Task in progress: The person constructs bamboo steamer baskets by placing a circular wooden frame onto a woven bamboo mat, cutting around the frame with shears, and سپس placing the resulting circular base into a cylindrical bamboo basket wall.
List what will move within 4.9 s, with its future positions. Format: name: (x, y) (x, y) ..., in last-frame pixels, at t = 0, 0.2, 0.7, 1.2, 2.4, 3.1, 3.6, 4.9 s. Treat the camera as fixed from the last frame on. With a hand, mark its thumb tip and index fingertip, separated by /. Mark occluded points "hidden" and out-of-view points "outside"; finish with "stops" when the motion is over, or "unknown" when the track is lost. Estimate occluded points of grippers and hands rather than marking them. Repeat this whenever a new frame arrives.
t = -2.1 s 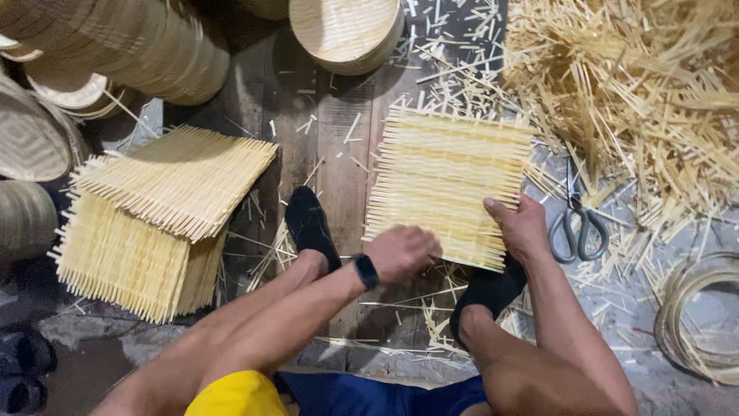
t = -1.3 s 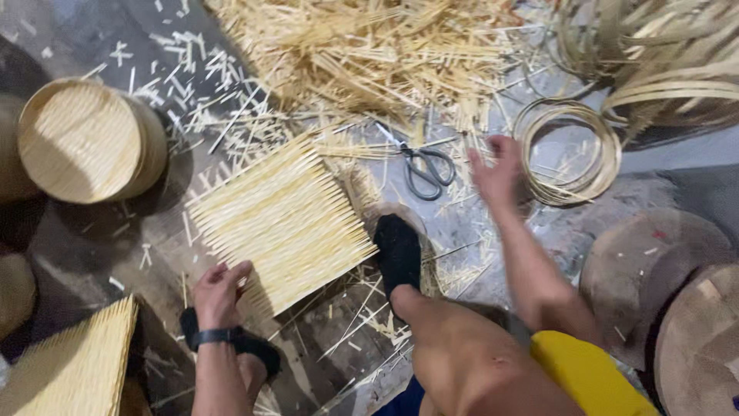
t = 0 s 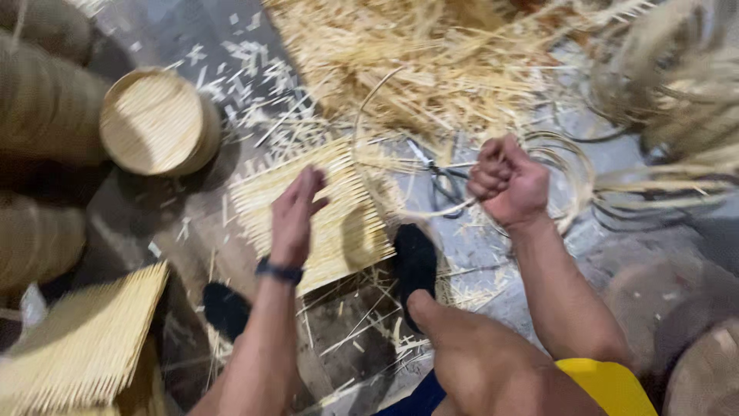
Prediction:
thin bamboo hoop: (421, 141) (372, 179) (330, 150) (357, 289) (294, 234) (311, 213) (320, 225) (328, 208)
left hand: (304, 178)/(310, 166) (288, 167)/(309, 162) (315, 192)/(323, 189) (270, 173)/(310, 224) (197, 223)/(216, 239) (232, 229)/(247, 239) (275, 244)/(268, 239) (284, 224)/(278, 222)
right hand: (519, 135)/(500, 152) (448, 145)/(422, 165) (343, 215)/(349, 173) (313, 234)/(304, 224) (343, 152)/(353, 185) (365, 151)/(368, 177) (361, 200)/(362, 192) (369, 183)/(374, 176)

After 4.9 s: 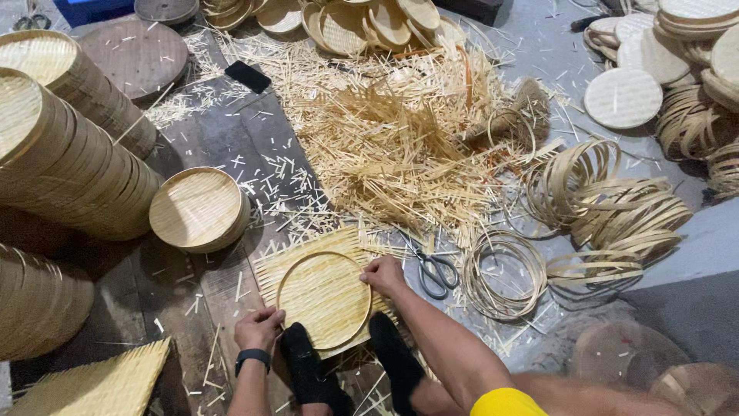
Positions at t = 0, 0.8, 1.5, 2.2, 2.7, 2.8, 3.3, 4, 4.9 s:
woven bamboo mat: (320, 295) (332, 283) (327, 301) (315, 312) (311, 316) (308, 310) (315, 297) (325, 306) (325, 299)
thin bamboo hoop: (324, 300) (332, 294) (326, 304) (314, 314) (312, 320) (309, 314) (316, 301) (325, 310) (324, 304)
large metal shears: (430, 266) (430, 266) (430, 266) (430, 266) (424, 278) (428, 289) (389, 287) (374, 277) (365, 275)
left hand: (281, 314)/(276, 312) (308, 258)/(309, 255) (306, 255)/(303, 266) (310, 352)/(314, 330) (335, 319)/(279, 297) (334, 311)/(287, 288) (349, 305)/(298, 277) (348, 328)/(326, 285) (350, 309)/(322, 280)
right hand: (363, 280)/(367, 275) (324, 357)/(307, 316) (325, 248)/(340, 264) (442, 258)/(454, 254) (435, 306)/(436, 292) (433, 314)/(434, 314) (394, 303)/(405, 282) (378, 289)/(392, 276) (381, 284)/(394, 270)

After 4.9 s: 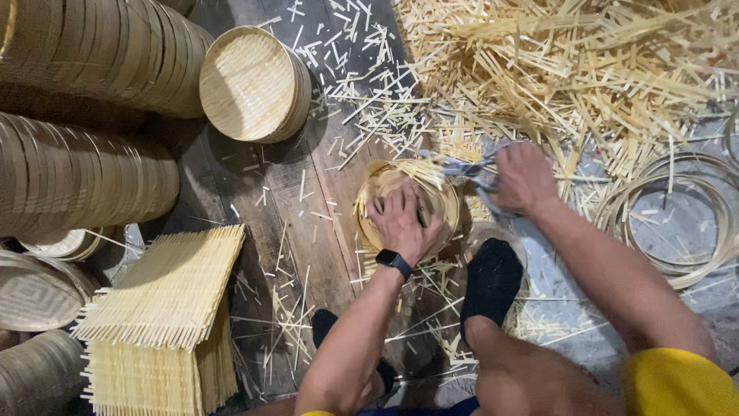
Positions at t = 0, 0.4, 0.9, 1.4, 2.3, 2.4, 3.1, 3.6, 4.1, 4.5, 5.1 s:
woven bamboo mat: (409, 208) (409, 215) (408, 217) (405, 215) (402, 215) (402, 214) (403, 219) (402, 220) (414, 223) stops
thin bamboo hoop: (409, 208) (409, 215) (408, 217) (405, 215) (402, 215) (402, 214) (403, 219) (402, 220) (414, 223) stops
large metal shears: (468, 170) (461, 173) (446, 175) (454, 176) (463, 176) (459, 174) (466, 180) (522, 135) (564, 152) stops
round wooden mold with block handle: (410, 208) (410, 214) (409, 217) (407, 215) (403, 214) (403, 213) (404, 219) (403, 220) (414, 225) (415, 227) (417, 229)
left hand: (439, 217)/(409, 178) (432, 236)/(423, 192) (419, 252)/(435, 211) (425, 221)/(384, 181) (432, 218)/(390, 184) (434, 222)/(392, 184) (419, 249)/(422, 202) (427, 230)/(410, 196) (408, 172)/(402, 176) (413, 176)/(401, 173) (374, 229)/(369, 227)
right hand: (487, 185)/(509, 168) (489, 186)/(503, 168) (502, 165)/(498, 162) (487, 185)/(496, 170) (485, 182)/(499, 175) (481, 185)/(499, 170) (490, 186)/(497, 174) (523, 164)/(528, 156) (452, 208)/(458, 206) (452, 208)/(460, 212) (462, 224)/(466, 226)

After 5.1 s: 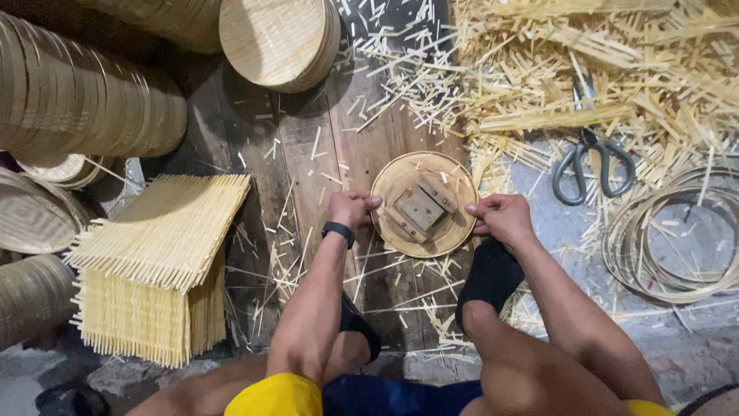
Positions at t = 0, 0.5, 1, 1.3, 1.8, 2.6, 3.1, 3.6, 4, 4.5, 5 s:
woven bamboo mat: (424, 203) (429, 185) (430, 177) (448, 173) (422, 165) (381, 165) (259, 7) (268, 11) (275, 30) stops
thin bamboo hoop: (424, 203) (429, 185) (430, 177) (448, 173) (422, 165) (381, 165) (259, 7) (268, 11) (275, 30) stops
round wooden mold with block handle: (423, 206) (428, 185) (444, 185) (459, 183) (459, 190) (528, 197) (522, 194) (505, 188) (426, 166) (409, 187) (409, 187)
woven bamboo mat: (164, 229) (164, 229) (164, 229) (164, 229) (164, 229) (164, 229) (164, 229) (164, 229) (164, 229) (158, 249) (106, 252)
left hand: (378, 198)/(373, 196) (400, 220)/(404, 216) (407, 212)/(396, 181) (407, 196)/(413, 168) (377, 162)/(390, 152) (428, 191)/(425, 172) (290, 81)/(299, 63) (297, 84)/(303, 58) (380, 161)/(383, 153) (238, 238)/(210, 227) (140, 216)/(148, 227)
right hand: (471, 207)/(474, 210) (462, 215)/(463, 220) (453, 200)/(480, 172) (464, 189)/(453, 177) (491, 190)/(462, 176) (566, 208)/(540, 183) (563, 201)/(541, 181) (540, 197)/(524, 179) (483, 166)/(457, 167) (491, 211)/(482, 215) (505, 215)/(492, 218)

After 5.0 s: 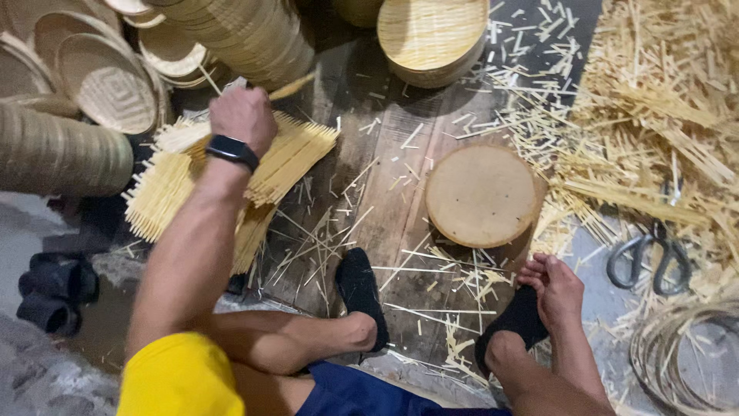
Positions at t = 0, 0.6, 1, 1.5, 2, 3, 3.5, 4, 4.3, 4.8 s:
woven bamboo mat: (237, 112) (498, 188) (502, 185) (499, 193) stops
thin bamboo hoop: hidden hidden hidden hidden outside (551, 330) (537, 172) (511, 182) (506, 184) (502, 191)
left hand: (262, 103)/(261, 116) (464, 225)/(459, 208) (441, 183)/(432, 176) (422, 159)/(395, 135) (501, 152)/(500, 129) (535, 158)/(505, 227) (434, 125)/(455, 140) (448, 122)/(447, 146) (453, 152)/(451, 146) (448, 173)/(443, 165)
right hand: (553, 259)/(536, 259) (534, 217)/(540, 211) (532, 219)/(541, 215) (651, 341)/(687, 352) outside (519, 229)/(534, 231) (694, 187)/(626, 193) (612, 191)/(583, 196) (572, 199)/(580, 195) (563, 206)/(570, 201)

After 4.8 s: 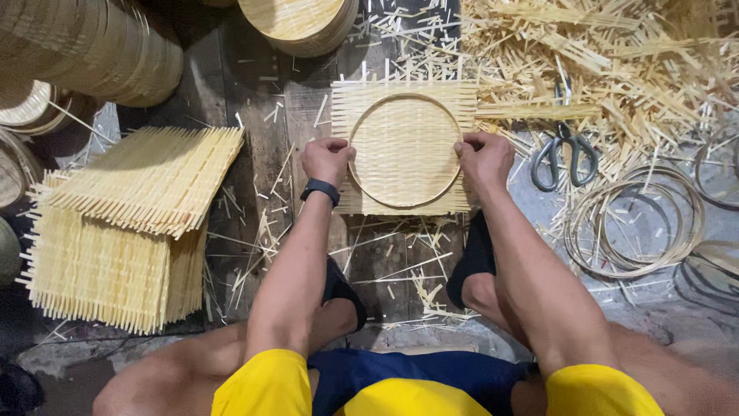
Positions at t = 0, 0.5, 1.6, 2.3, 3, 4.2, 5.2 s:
large metal shears: (563, 141) (563, 141) (563, 141) (563, 141) (563, 141) (506, 169) (453, 145)
round wooden mold with block handle: hidden hidden hidden hidden (405, 124) (399, 153) (404, 158)
woven bamboo mat: (403, 147) (403, 147) (398, 131) (390, 128) (409, 105) (401, 144) (407, 148)
thin bamboo hoop: (405, 150) (406, 149) (402, 146) (395, 142) (404, 114) (397, 154) (402, 159)
left hand: (351, 149)/(344, 143) (352, 150)/(345, 146) (392, 103)/(389, 89) (390, 81)/(392, 86) (384, 123)/(380, 98) (412, 174)/(390, 117) (429, 185)/(407, 127)
right hand: (460, 145)/(465, 138) (457, 144)/(464, 138) (373, 196)/(377, 155) (411, 81)/(421, 106) (577, 118)/(594, 130) (476, 181)/(475, 190) (480, 161)/(496, 152)

